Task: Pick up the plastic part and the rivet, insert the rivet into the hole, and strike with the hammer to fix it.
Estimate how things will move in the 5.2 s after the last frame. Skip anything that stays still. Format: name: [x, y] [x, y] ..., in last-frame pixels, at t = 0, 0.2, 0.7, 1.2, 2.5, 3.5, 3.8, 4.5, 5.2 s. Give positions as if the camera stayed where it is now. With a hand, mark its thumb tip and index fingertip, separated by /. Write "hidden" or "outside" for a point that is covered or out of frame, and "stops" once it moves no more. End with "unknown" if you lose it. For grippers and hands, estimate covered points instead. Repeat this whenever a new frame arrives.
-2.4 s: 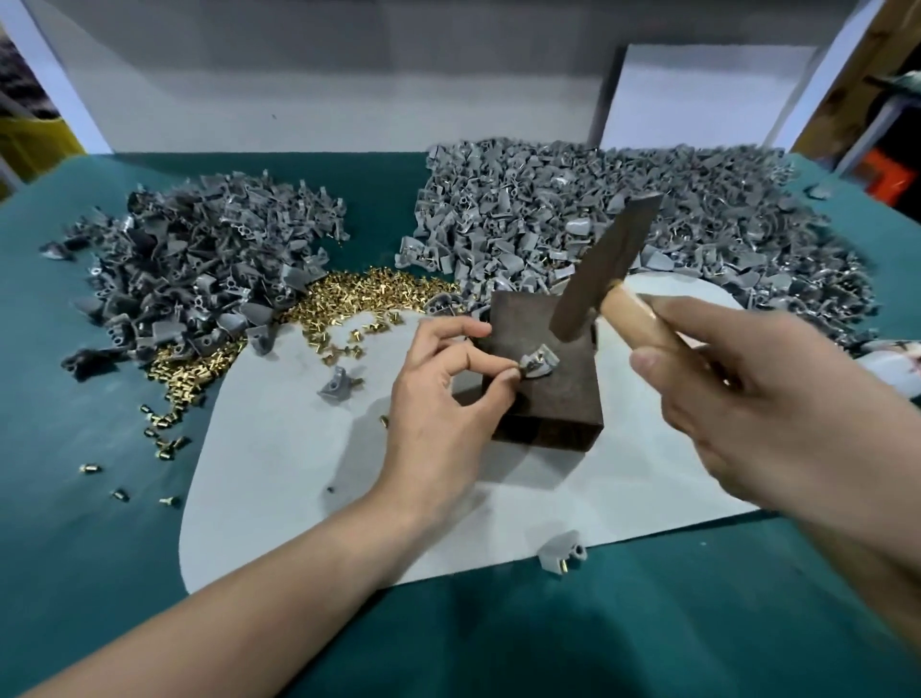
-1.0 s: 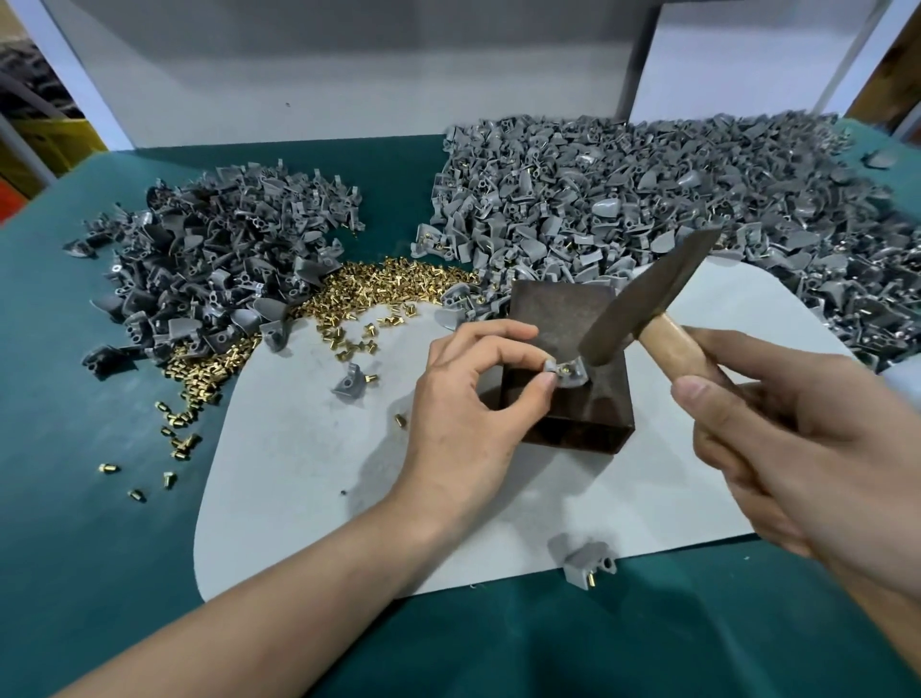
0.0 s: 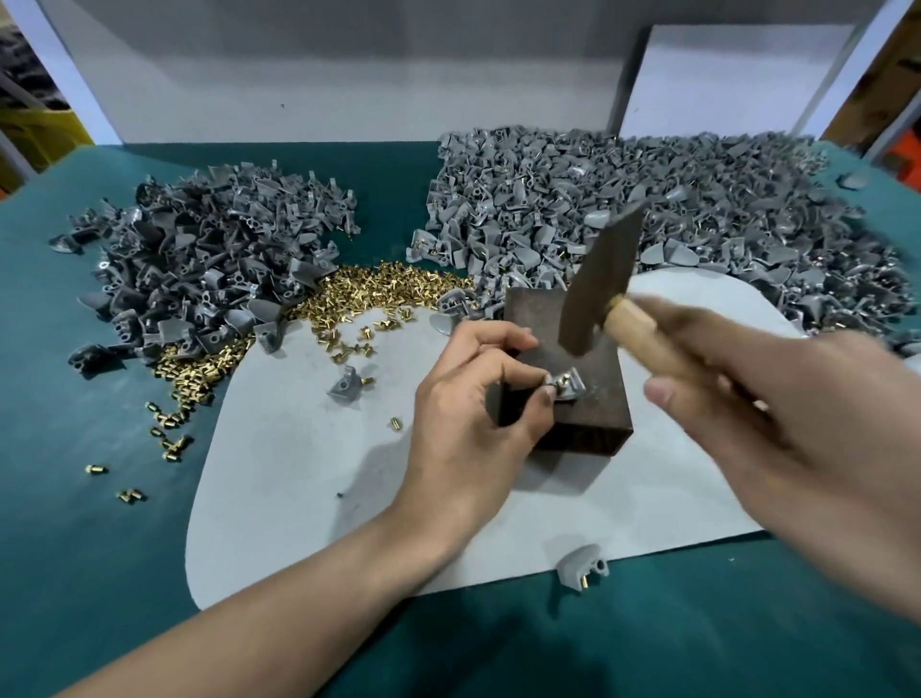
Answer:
wooden-handled hammer: [645, 340] [653, 347] [638, 368] [668, 319] [716, 375] [675, 369] [657, 370] [677, 341] [658, 354]
gray plastic part with rivet: [567, 384] [566, 382] [567, 387] [568, 382] [570, 389] [545, 361] [536, 364] [564, 370] [558, 364]
left hand: [544, 391]/[539, 392] [547, 389]/[545, 390] [547, 390]/[548, 393] [550, 390]/[550, 390] [549, 385]/[547, 399] [530, 362]/[528, 345] [525, 371]/[527, 346] [552, 374]/[550, 373] [550, 378]/[548, 379]
right hand: [637, 374]/[575, 338] [652, 387]/[578, 331] [633, 374]/[581, 323] [647, 354]/[590, 311] [708, 351]/[664, 344] [646, 406]/[625, 365] [645, 411]/[599, 331] [703, 392]/[627, 322] [643, 377]/[593, 325]

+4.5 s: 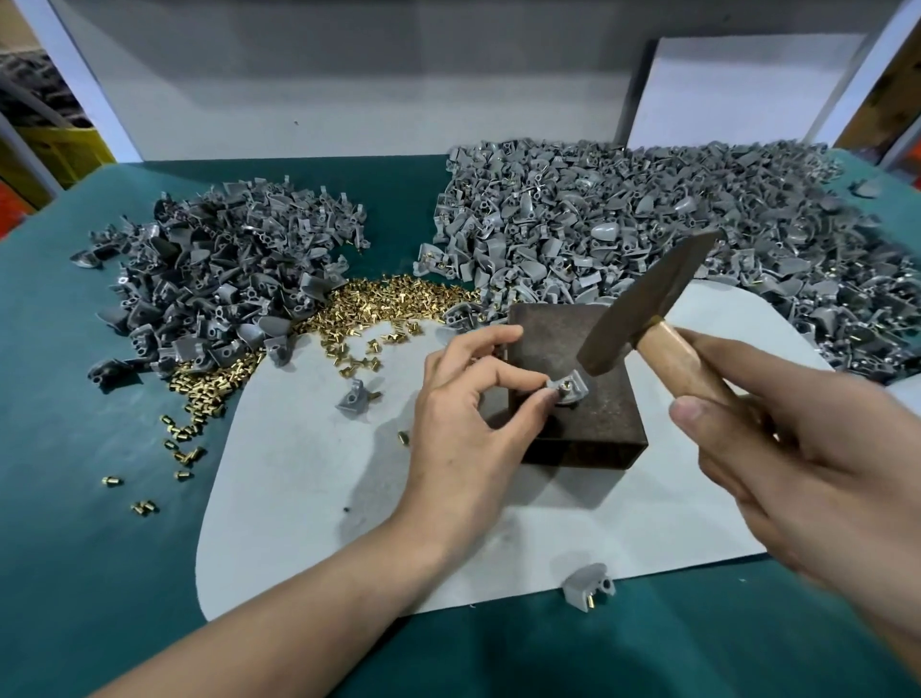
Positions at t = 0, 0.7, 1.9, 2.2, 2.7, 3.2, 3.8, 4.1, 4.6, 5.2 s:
wooden-handled hammer: [679, 366] [663, 378] [719, 391] [742, 567] stops
gray plastic part: hidden hidden hidden [281, 187] [330, 234] [575, 372] [581, 391] [581, 389] [589, 418] [597, 422]
left hand: [557, 390]/[556, 389] [556, 395]/[554, 396] [297, 248]/[302, 259] [283, 204]/[294, 188] [315, 256]/[323, 231] [549, 385]/[570, 376] [565, 396]/[576, 367] [554, 381]/[570, 338] [576, 400]/[584, 396] [564, 408]/[587, 399]
right hand: [706, 417]/[631, 341] [646, 398]/[598, 344] [690, 417]/[696, 352] [542, 310]/[508, 285] [361, 382]/[353, 379] [626, 382]/[615, 367] [623, 378]/[631, 369] [611, 387]/[616, 386] [595, 416]/[591, 413] [598, 404]/[605, 405]

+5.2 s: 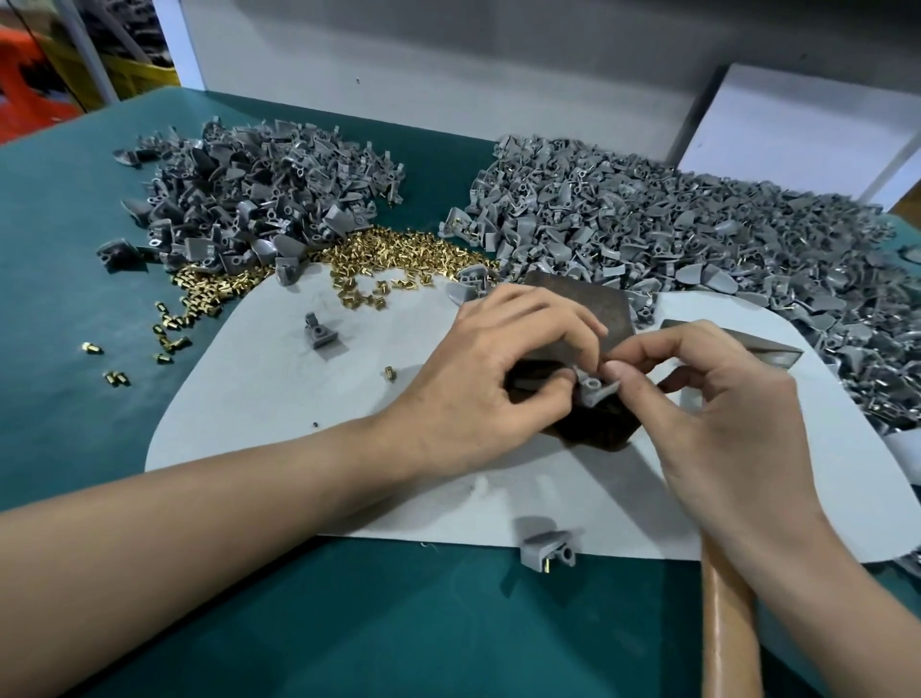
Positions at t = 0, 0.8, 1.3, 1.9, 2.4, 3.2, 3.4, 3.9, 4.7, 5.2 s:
gray plastic part: [593, 387] [579, 355] [577, 356] [591, 367] [591, 367] [590, 370] [591, 370] [591, 373] [594, 381] [594, 380]
left hand: [561, 369]/[587, 362] [550, 347]/[571, 344] [562, 354]/[595, 322] [577, 362]/[591, 345] [569, 359]/[576, 346] [568, 362]/[575, 351] [569, 364]/[576, 354] [566, 369]/[570, 356] [575, 365]/[580, 357] [572, 365]/[578, 359]
right hand: [597, 372]/[605, 366] [584, 369]/[588, 367] [584, 365]/[596, 365] [593, 366]/[597, 360] [590, 365]/[593, 358] [585, 366]/[590, 360] [587, 368]/[589, 361] [589, 370]/[589, 370] [594, 371]/[600, 382] [591, 371]/[598, 384]

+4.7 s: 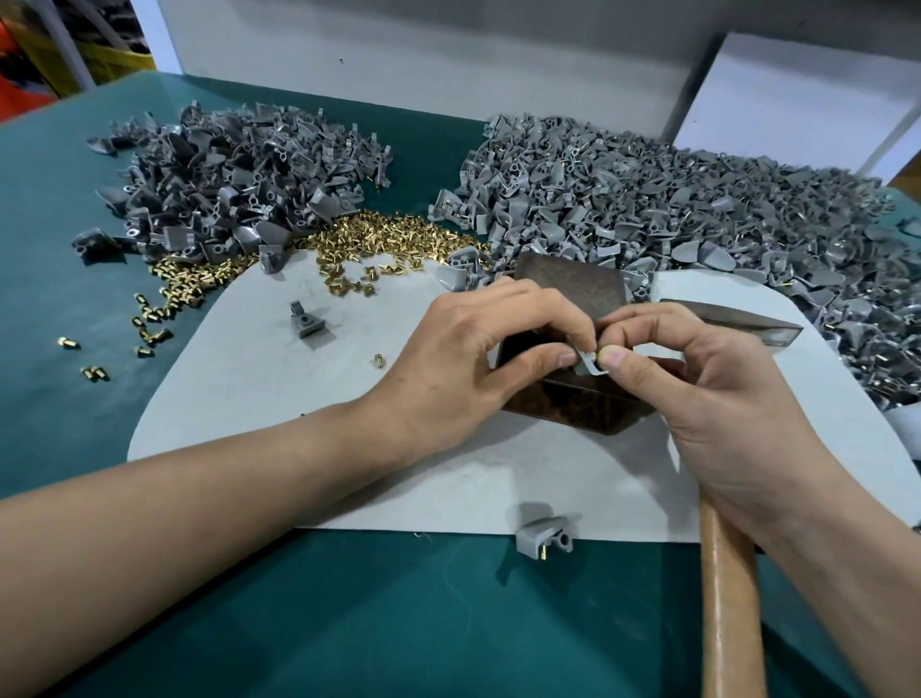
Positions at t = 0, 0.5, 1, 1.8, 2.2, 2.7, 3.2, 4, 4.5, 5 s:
left hand: [569, 347]/[574, 338] [566, 346]/[572, 340] [570, 348]/[576, 342] [561, 350]/[564, 343] [566, 351]/[564, 346] [571, 355]/[572, 350] [570, 354]/[571, 350] [570, 357]/[570, 349] [575, 361]/[575, 348] [574, 359]/[587, 311]
right hand: [588, 353]/[595, 363] [586, 352]/[593, 365] [577, 354]/[593, 368] [583, 361]/[593, 372] [583, 367]/[590, 377] [610, 376]/[595, 368] [608, 373]/[605, 380] [611, 366]/[600, 367] [625, 351]/[603, 353] [588, 350]/[592, 340]

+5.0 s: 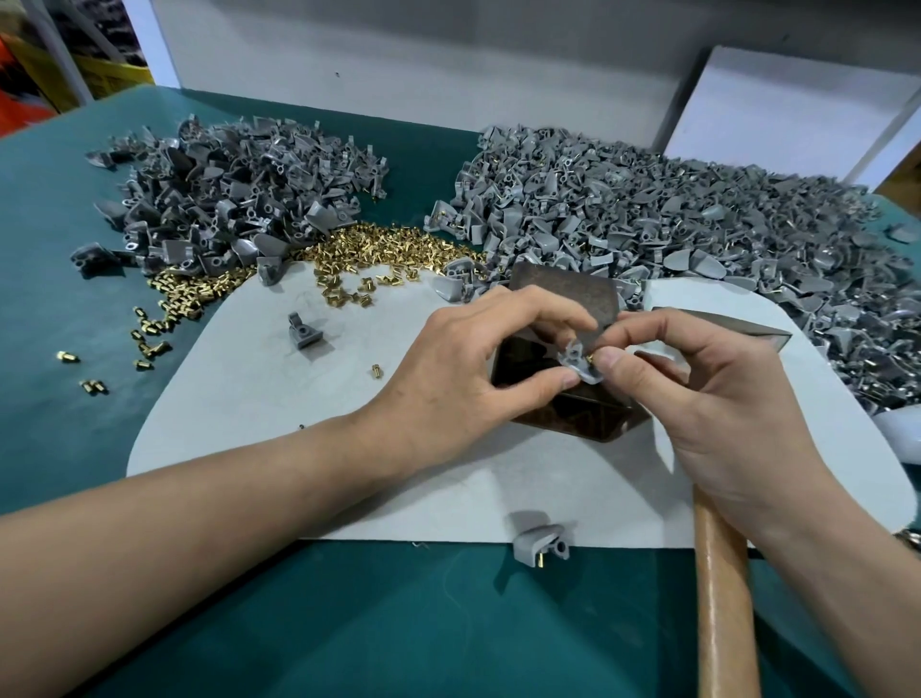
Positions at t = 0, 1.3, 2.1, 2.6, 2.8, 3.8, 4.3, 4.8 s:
left hand: [569, 368]/[581, 321] [571, 369]/[572, 341] [575, 360]/[568, 329] [576, 357]/[578, 325] [577, 361]/[579, 329] [566, 351]/[586, 331] [556, 350]/[572, 340] [578, 368]/[593, 326]
right hand: [582, 360]/[585, 350] [597, 362]/[590, 353] [615, 350]/[589, 332] [618, 351]/[584, 338] [614, 365]/[586, 351] [589, 375]/[596, 374] [585, 372]/[600, 373] [593, 369]/[594, 367]

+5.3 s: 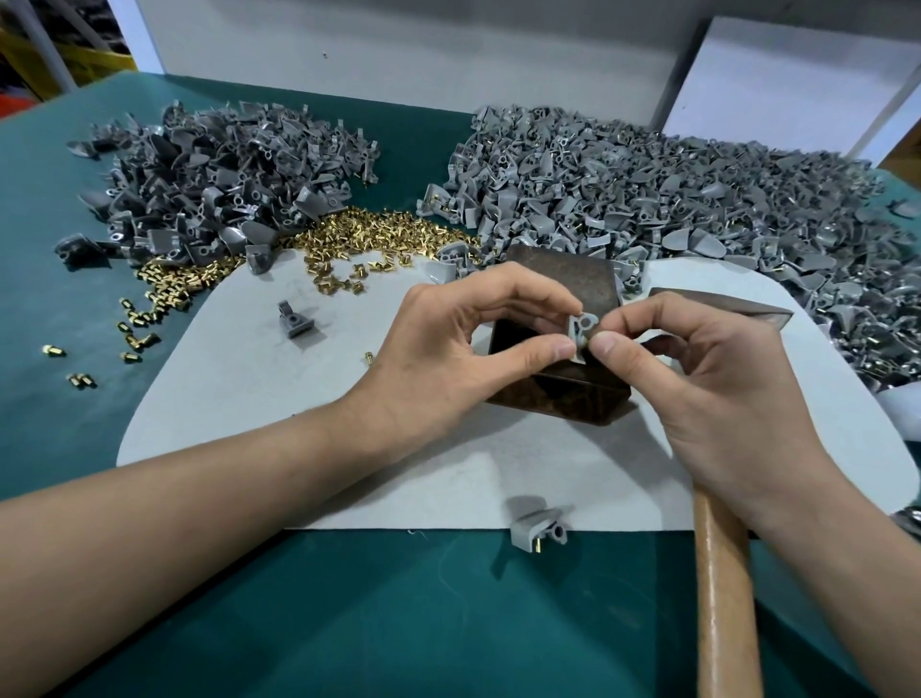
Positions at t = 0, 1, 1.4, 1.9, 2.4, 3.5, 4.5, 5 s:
wooden-handled hammer: [718, 518] [718, 518] [718, 518] [718, 518] [718, 518] [718, 518] [718, 518] [796, 384]
left hand: [567, 346]/[574, 303] [566, 351]/[562, 313] [568, 352]/[565, 314] [572, 354]/[566, 323] [569, 357]/[573, 325] [570, 348]/[554, 332] [549, 342]/[546, 330] [549, 341]/[547, 341]
right hand: [580, 341]/[585, 347] [581, 339]/[586, 350] [580, 338]/[587, 350] [579, 342]/[581, 348] [576, 343]/[579, 349] [599, 331]/[577, 337] [675, 311]/[717, 341] [743, 358]/[710, 367]

